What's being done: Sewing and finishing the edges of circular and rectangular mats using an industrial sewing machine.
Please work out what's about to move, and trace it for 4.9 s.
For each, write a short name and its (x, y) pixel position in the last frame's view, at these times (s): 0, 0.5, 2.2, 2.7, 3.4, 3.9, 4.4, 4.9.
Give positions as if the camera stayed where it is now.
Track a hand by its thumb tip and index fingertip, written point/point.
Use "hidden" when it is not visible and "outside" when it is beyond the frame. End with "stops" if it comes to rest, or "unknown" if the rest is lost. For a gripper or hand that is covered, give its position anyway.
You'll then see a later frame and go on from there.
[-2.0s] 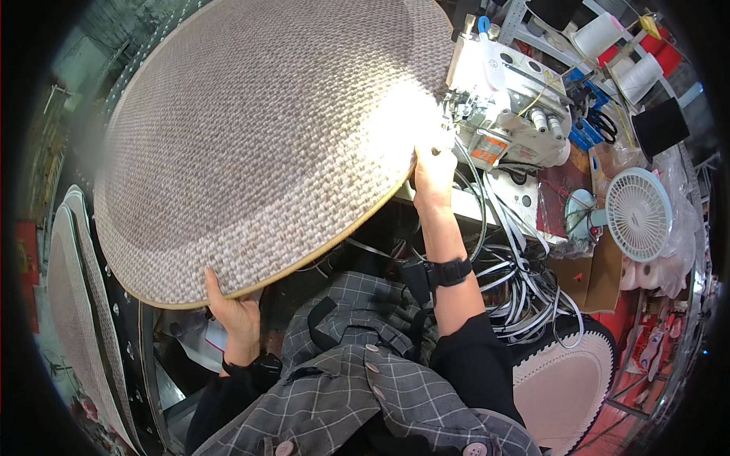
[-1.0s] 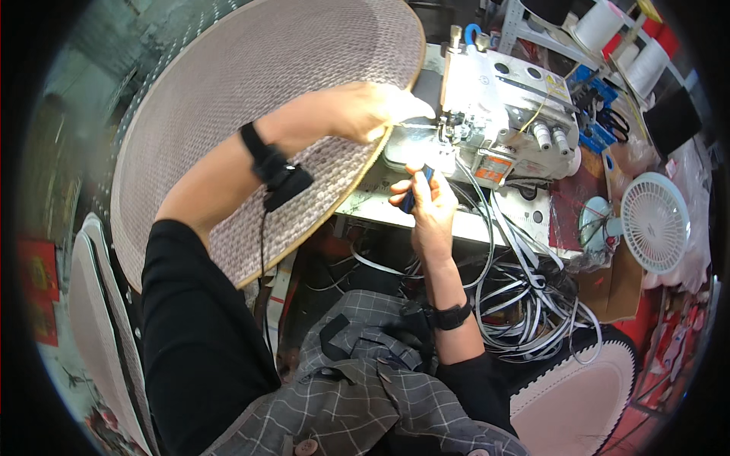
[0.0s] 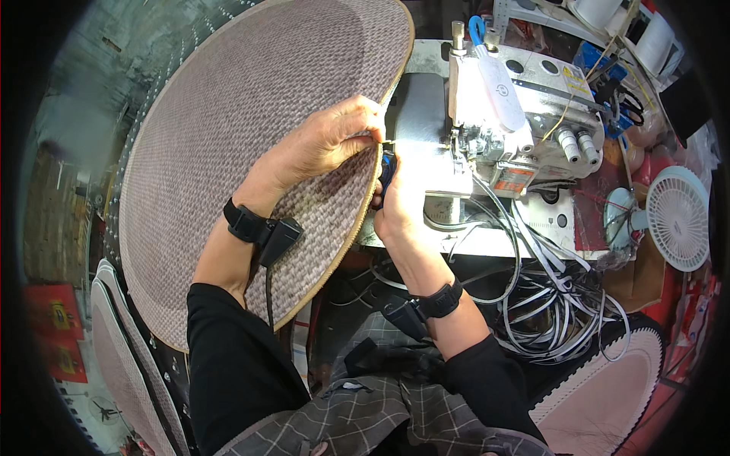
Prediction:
round woven mat with tan stitched edge: (251, 142) (261, 134) (226, 159) (297, 312) outside (581, 428) stops
round woven mat with white edge: (119, 370) (119, 370) (119, 370) (119, 370) (119, 370) (119, 370) (91, 377) (85, 400)
small blue thread snips: (387, 171) (392, 157) hidden hidden hidden outside (206, 362) (263, 322)
left hand: (373, 146)/(381, 131) (378, 136)/(390, 119) (134, 278)/(138, 285) (491, 430)/(466, 363) (554, 409)/(555, 397) (308, 325)/(304, 296) (108, 367)/(108, 370) (41, 257)/(44, 260)
right hand: (408, 144)/(383, 163) (409, 136)/(389, 155) (402, 42)/(415, 44) unknown

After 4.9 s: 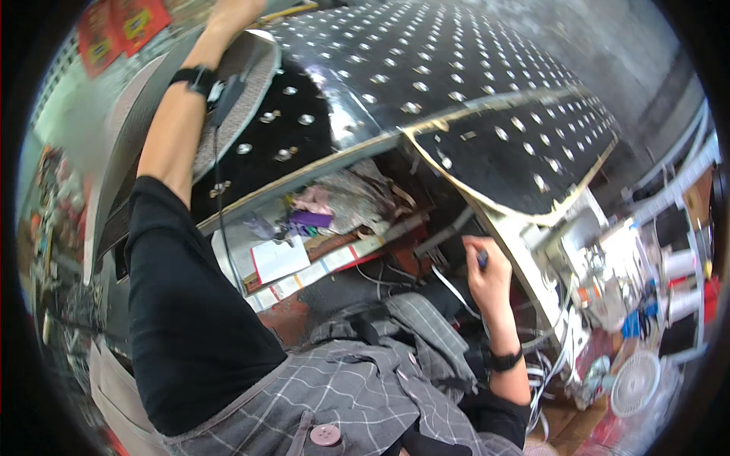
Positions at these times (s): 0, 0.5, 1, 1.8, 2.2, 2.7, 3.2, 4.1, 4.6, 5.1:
round woven mat with white edge: (131, 142) (380, 168) (424, 204) (392, 243) (377, 256) (357, 265) (322, 269) (265, 281) (246, 276) (232, 272)
small blue thread snips: (482, 260) (509, 288) (529, 310) (505, 333) (507, 334) (502, 339) (452, 359) (383, 368) (349, 367) (257, 368)
left hand: outside (513, 355)/(546, 334) (182, 263)/(190, 242) (165, 243)/(174, 238) (168, 243)/(178, 238) (171, 250)/(182, 242) (178, 270)/(189, 261) (191, 314)/(209, 314) (208, 331)/(223, 350) (229, 339)/(238, 359)
right hand: (473, 248)/(471, 243) (523, 297)/(505, 275) (520, 293)/(516, 290) (502, 320)/(499, 314) (500, 318)/(499, 311) (493, 322)/(499, 314) (438, 340)/(446, 331) (364, 350)/(377, 339) (327, 351)/(344, 340) (242, 354)/(246, 353)

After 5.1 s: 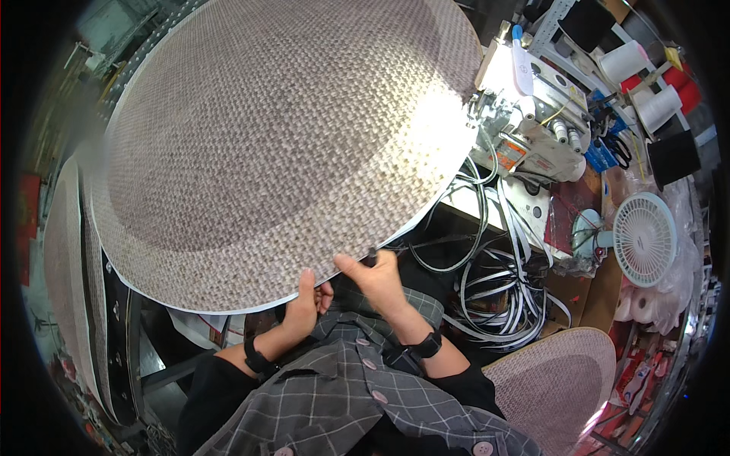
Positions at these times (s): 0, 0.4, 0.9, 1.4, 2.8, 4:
round woven mat with white edge: (279, 128) (260, 140) (231, 168) (204, 195) (150, 247) (123, 270)
small blue thread snips: (372, 256) (364, 262) (390, 238) (389, 224) (286, 291) (192, 362)
left hand: (304, 269)/(329, 293) (252, 297)/(274, 285) (163, 312)/(170, 301) (202, 326)/(217, 344) (152, 348)/(163, 353) (187, 351)/(197, 365)
right hand: (342, 252)/(343, 252) (340, 249)/(344, 270) (362, 231)/(361, 222) (356, 215)/(361, 209) (265, 275)/(267, 267) (179, 352)/(187, 365)

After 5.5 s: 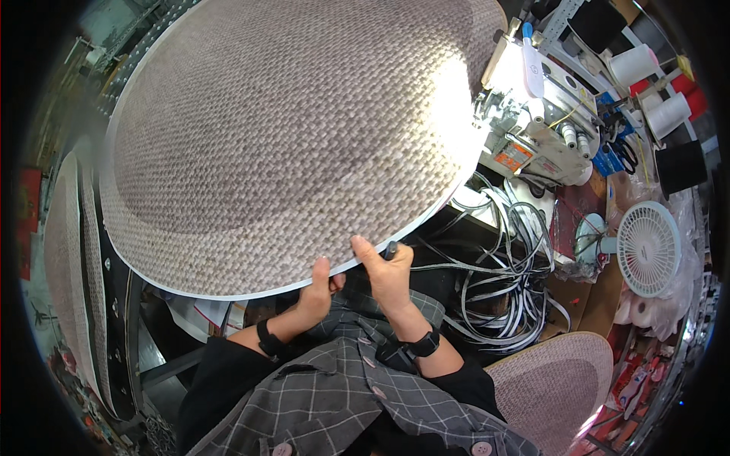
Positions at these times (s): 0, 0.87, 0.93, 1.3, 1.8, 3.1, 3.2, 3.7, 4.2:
round woven mat with white edge: (291, 120) (243, 140) (243, 140) (236, 144) (225, 138) (178, 141) (183, 139) (175, 143) (151, 154)
small blue thread snips: (390, 251) (420, 191) (427, 183) (371, 250) (350, 251) (301, 278) (318, 267) (391, 195) (244, 316)
left hand: (320, 258)/(337, 281) (215, 288)/(234, 295) (230, 287)/(247, 300) (281, 279)/(294, 303) (172, 281)/(189, 265) (220, 280)/(249, 276) (169, 282)/(188, 259) (185, 298)/(203, 309) (218, 297)/(241, 317)
right hand: (359, 239)/(361, 252) (392, 180)/(390, 181) (401, 170)/(402, 169) (349, 229)/(350, 235) (324, 233)/(324, 256) (274, 254)/(274, 280) (289, 245)/(289, 264) (355, 179)/(364, 164) (220, 294)/(230, 312)

